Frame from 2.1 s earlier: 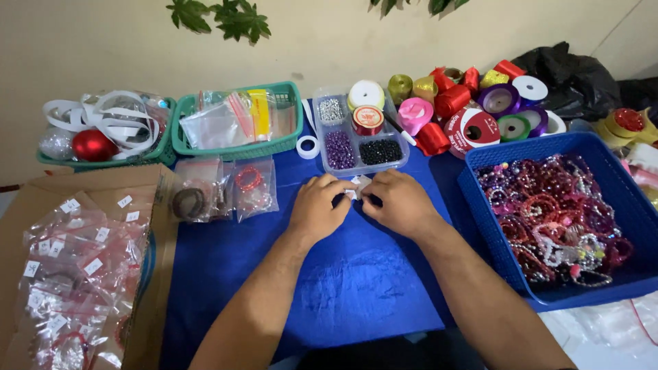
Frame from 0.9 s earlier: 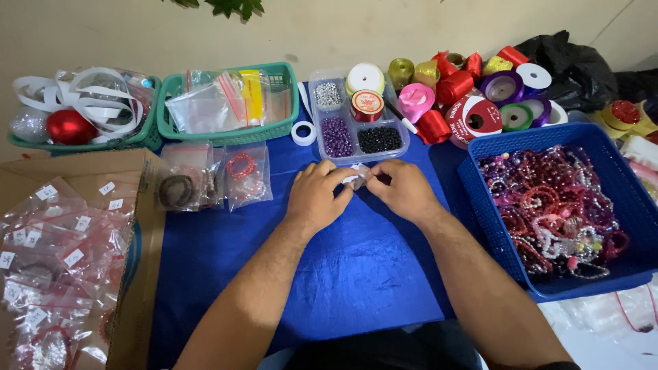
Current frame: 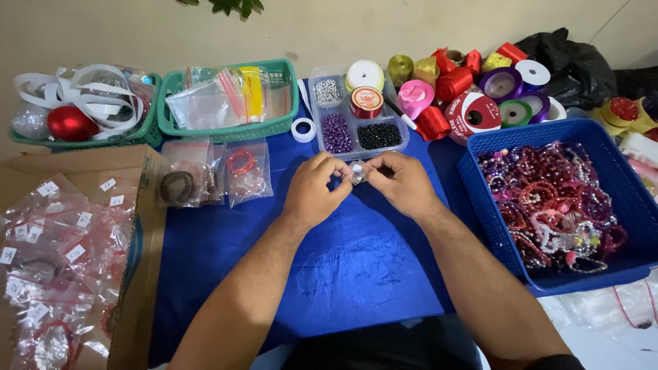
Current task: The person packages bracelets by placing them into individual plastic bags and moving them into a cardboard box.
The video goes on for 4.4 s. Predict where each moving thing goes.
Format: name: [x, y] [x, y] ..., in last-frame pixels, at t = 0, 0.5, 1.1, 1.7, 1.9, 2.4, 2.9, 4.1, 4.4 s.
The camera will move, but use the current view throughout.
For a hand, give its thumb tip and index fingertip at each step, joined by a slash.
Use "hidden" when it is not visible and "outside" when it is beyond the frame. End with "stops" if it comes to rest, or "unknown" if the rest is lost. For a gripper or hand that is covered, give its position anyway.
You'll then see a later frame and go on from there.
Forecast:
bag with red bracelet: [246, 170] [246, 170] [246, 170] [246, 165] [246, 164] [315, 163] [343, 200] [345, 206] [351, 204]
small white label: hidden [365, 160] [369, 156] [365, 159] [365, 161] [365, 160] hidden [350, 175] [356, 174]
left hand: [350, 180]/[346, 173] [349, 179]/[346, 174] [348, 187]/[353, 172] [284, 153]/[271, 144] [262, 161]/[252, 154] [291, 140]/[304, 140] [340, 172]/[348, 170] [347, 179]/[354, 184] [348, 179]/[357, 181]
right hand: [367, 172]/[367, 171] [375, 164]/[373, 164] [377, 159]/[379, 156] [375, 164]/[377, 158] [373, 167]/[374, 161] [373, 164]/[374, 161] [369, 171]/[372, 164] [359, 174]/[358, 176] [366, 165]/[357, 175]

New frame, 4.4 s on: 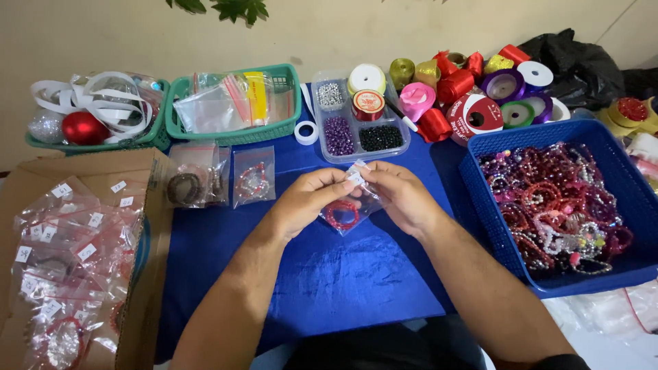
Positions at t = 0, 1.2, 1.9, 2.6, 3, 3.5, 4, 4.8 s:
bag with red bracelet: [344, 207] [28, 293] stops
bag with red and pink beaded bracelet: [253, 178] [253, 178] [253, 178] [253, 178] [253, 178] [253, 178] [253, 178] [292, 164]
right hand: [365, 169]/[356, 178] [359, 184]/[365, 178] [362, 189]/[366, 179] [369, 182]/[368, 175] [366, 186]/[366, 178] [362, 188]/[365, 179] [365, 181]/[368, 177] [372, 165]/[375, 163]

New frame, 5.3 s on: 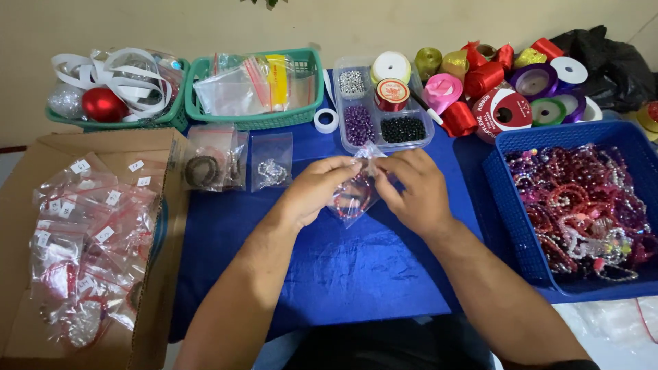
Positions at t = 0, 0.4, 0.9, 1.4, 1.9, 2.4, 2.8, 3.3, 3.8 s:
bag with red and pink beaded bracelet: [352, 193] [354, 196] [352, 195] [356, 201] [361, 196] [363, 195] [358, 195] [163, 154] hidden
small white label: [376, 155] [365, 159] [364, 160] [366, 169] [369, 171] [369, 169] [367, 167] [157, 100] hidden
left hand: [355, 164]/[364, 166] [356, 168]/[368, 163] [358, 169]/[368, 164] [361, 174]/[371, 175] [363, 176]/[370, 179] [361, 174]/[369, 178] [365, 172]/[367, 178] [155, 115]/[163, 121] [125, 197]/[112, 201]
right hand: [378, 173]/[379, 162] [373, 178]/[372, 163] [380, 185]/[369, 167] [377, 169]/[376, 166] [382, 164]/[373, 171] [385, 163]/[374, 169] [379, 168]/[376, 170] [393, 160]/[393, 159] [391, 160]/[395, 160]

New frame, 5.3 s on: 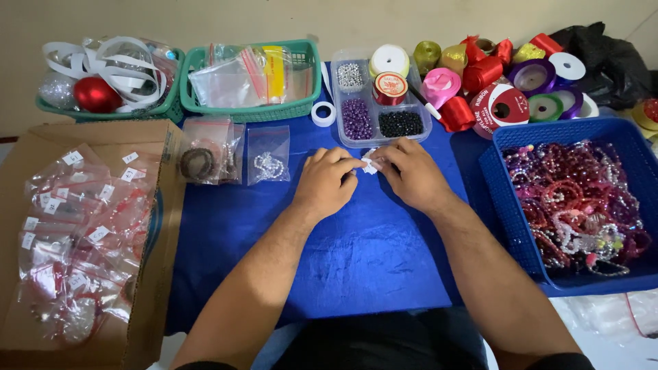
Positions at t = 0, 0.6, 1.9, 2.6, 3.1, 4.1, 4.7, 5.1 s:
bag with clear white bracelet: [268, 158] [268, 158] [268, 158] [268, 158] [297, 141] [351, 188] [354, 189] [357, 189]
small white label: hidden hidden [395, 148] [390, 152] [385, 149] [365, 164] stops
left hand: [353, 176]/[363, 166] [354, 177]/[363, 166] [370, 185]/[371, 156] [358, 170]/[357, 149] [306, 148]/[302, 147] [354, 168]/[362, 171] [360, 170]/[364, 175] [359, 172]/[365, 175]
right hand: [379, 168]/[375, 157] [375, 167]/[382, 158] [392, 148]/[395, 150] [388, 151]/[396, 153] [387, 150]/[388, 153] [375, 161]/[373, 162] [372, 163]/[376, 161] [376, 163]/[388, 151]

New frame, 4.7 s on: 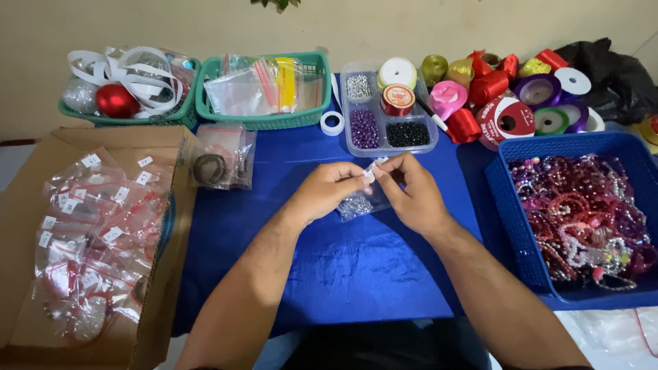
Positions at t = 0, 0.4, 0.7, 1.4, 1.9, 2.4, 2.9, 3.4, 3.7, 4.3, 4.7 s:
bag with clear white bracelet: [360, 197] [363, 197] [364, 197] [364, 197] [360, 191] [148, 136] [133, 170] [117, 205] stops
small white label: [368, 177] [370, 176] [370, 175] [369, 176] [366, 167] [284, 169] [204, 172] [125, 174] stops
left hand: [366, 179]/[370, 184] [365, 181]/[371, 185] [365, 181]/[370, 187] [367, 183]/[368, 187] [359, 170]/[362, 172] [137, 125]/[134, 135] [174, 135]/[159, 120] [359, 176]/[361, 167] [362, 184]/[364, 173] stops
right hand: [378, 173]/[382, 171] [382, 173]/[394, 161] [386, 166]/[380, 163] [380, 169]/[375, 177] [392, 162]/[381, 170] [405, 154]/[403, 156] [404, 157]/[406, 157] [381, 184]/[383, 174] stops

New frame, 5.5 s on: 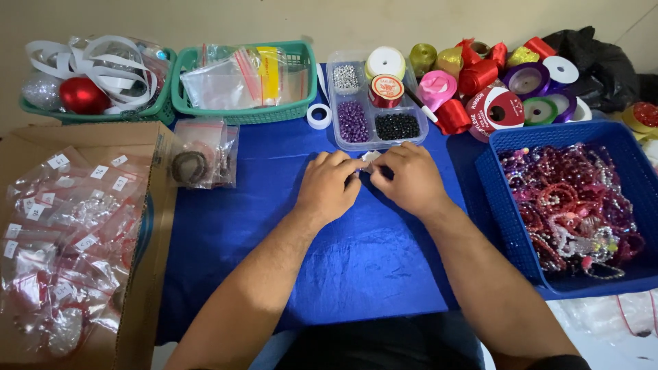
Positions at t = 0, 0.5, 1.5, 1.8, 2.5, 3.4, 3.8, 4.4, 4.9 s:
bag with dark bracelet: [193, 159] [193, 159] [193, 159] [193, 159] [193, 159] [206, 142] [324, 182] [344, 204] [346, 203]
small white label: hidden hidden hidden hidden [377, 154] [343, 153] [329, 153] [356, 179] [359, 180]
left hand: [355, 177]/[364, 165] [356, 178]/[364, 166] [356, 181]/[363, 167] [357, 180]/[362, 165] [364, 177]/[374, 166] [217, 131]/[214, 129] [325, 159]/[331, 162] [353, 189]/[361, 187] [351, 192]/[360, 186]
right hand: [374, 175]/[378, 167] [377, 170]/[382, 165] [384, 162]/[385, 164] [390, 157]/[390, 159] [374, 162]/[385, 153] [373, 168]/[375, 166] [367, 178]/[372, 171] [363, 186]/[368, 180] [363, 185]/[366, 173]

